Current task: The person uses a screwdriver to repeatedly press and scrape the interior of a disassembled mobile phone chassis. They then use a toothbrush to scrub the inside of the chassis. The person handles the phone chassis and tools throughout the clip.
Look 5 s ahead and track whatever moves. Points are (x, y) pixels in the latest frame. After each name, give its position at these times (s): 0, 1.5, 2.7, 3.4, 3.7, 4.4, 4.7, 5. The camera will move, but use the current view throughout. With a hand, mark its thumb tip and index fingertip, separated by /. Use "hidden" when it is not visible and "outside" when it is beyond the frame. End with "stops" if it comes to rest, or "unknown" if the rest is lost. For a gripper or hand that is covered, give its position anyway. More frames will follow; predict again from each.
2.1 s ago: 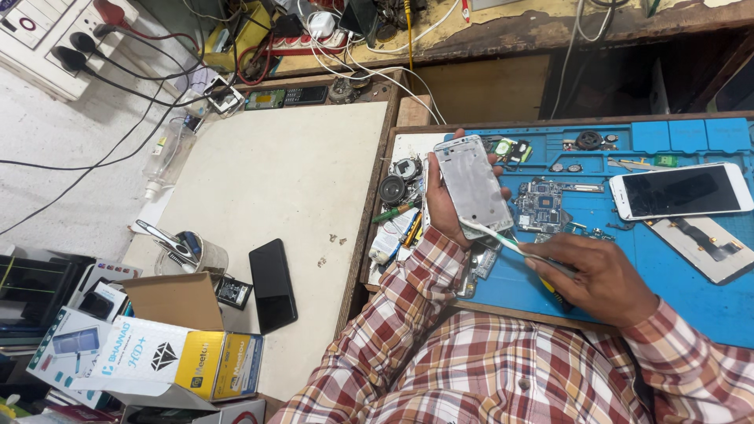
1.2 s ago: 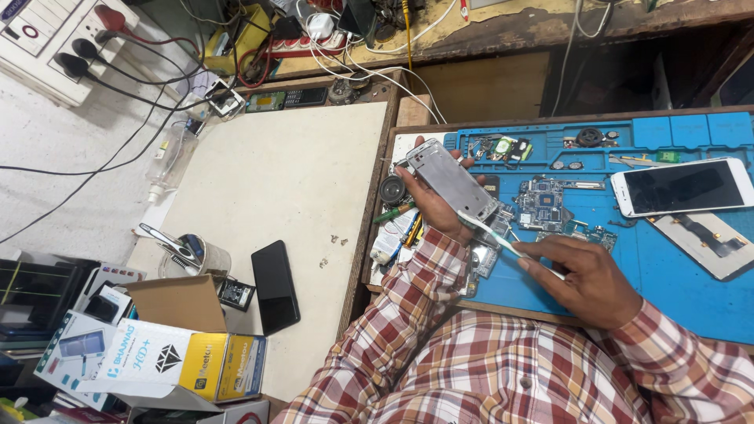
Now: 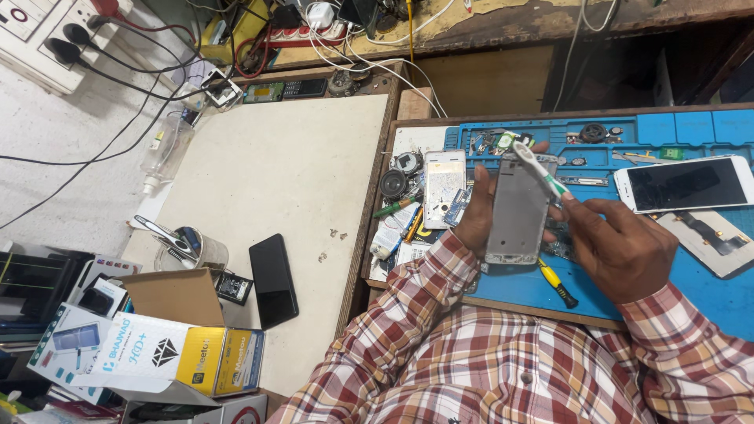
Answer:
white and green toothbrush: (560, 188) (573, 187) (578, 187) (562, 193) (563, 193) (559, 198) (558, 199) (550, 199)
left hand: (475, 164)/(540, 150) (482, 158)/(546, 159) (477, 155)/(532, 150) (472, 156)/(535, 150) (474, 156)/(538, 159) (480, 160)/(549, 161) stops
right hand: (570, 221)/(569, 202) (585, 217)/(581, 198) (586, 217)/(590, 198) (578, 223)/(574, 205) (579, 222)/(577, 206) (575, 229)/(570, 211) (578, 229)/(568, 209) (573, 227)/(564, 210)

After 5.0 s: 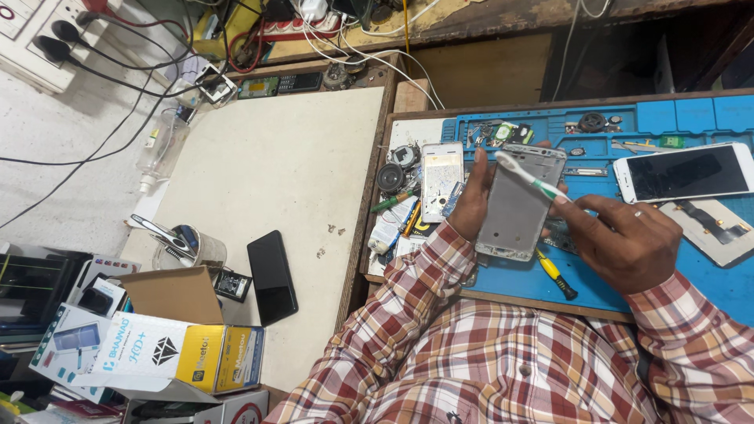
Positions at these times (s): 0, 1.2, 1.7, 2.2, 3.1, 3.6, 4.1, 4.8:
silver phone chassis: (521, 204) (506, 190) (472, 170) (467, 169) (471, 174) (463, 176) (451, 174) (517, 200)
white and green toothbrush: (548, 192) (575, 183) (555, 216) (533, 243) (531, 242) (502, 234) (492, 235) (525, 190)
left hand: (480, 153)/(546, 155) (465, 150)/(515, 137) (425, 144)/(473, 123) (419, 144)/(464, 122) (423, 142)/(459, 114) (409, 150)/(445, 123) (403, 160)/(426, 129) (470, 156)/(522, 140)
right hand: (571, 221)/(561, 203) (584, 212)/(584, 196) (574, 240)/(574, 228) (559, 266)/(552, 248) (559, 262)/(545, 242) (521, 254)/(514, 236) (508, 257)/(499, 232) (538, 223)/(531, 198)

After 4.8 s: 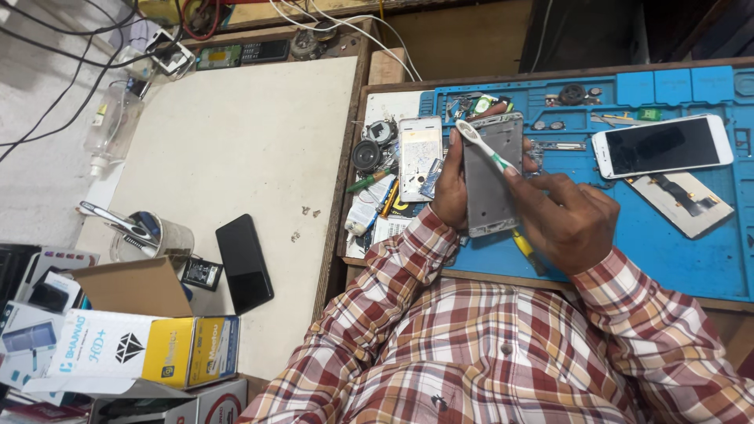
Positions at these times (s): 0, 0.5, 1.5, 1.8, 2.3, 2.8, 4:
silver phone chassis: (494, 175) (491, 168) (445, 141) (442, 143) (445, 143) (428, 144) (487, 166)
white and green toothbrush: (502, 165) (531, 147) (526, 200) (546, 188) (544, 184) (511, 187) (529, 143)
left hand: (446, 130)/(499, 111) (450, 124)/(506, 117) (397, 116)/(423, 87) (389, 121)/(419, 87) (388, 121)/(423, 86) (374, 131)/(402, 96) (446, 118)/(495, 101)
right hand: (515, 198)/(508, 173) (550, 182)/(537, 152) (542, 222)/(532, 204) (564, 206)/(550, 185) (558, 199)/(545, 176) (531, 218)/(518, 192) (542, 184)/(535, 151)

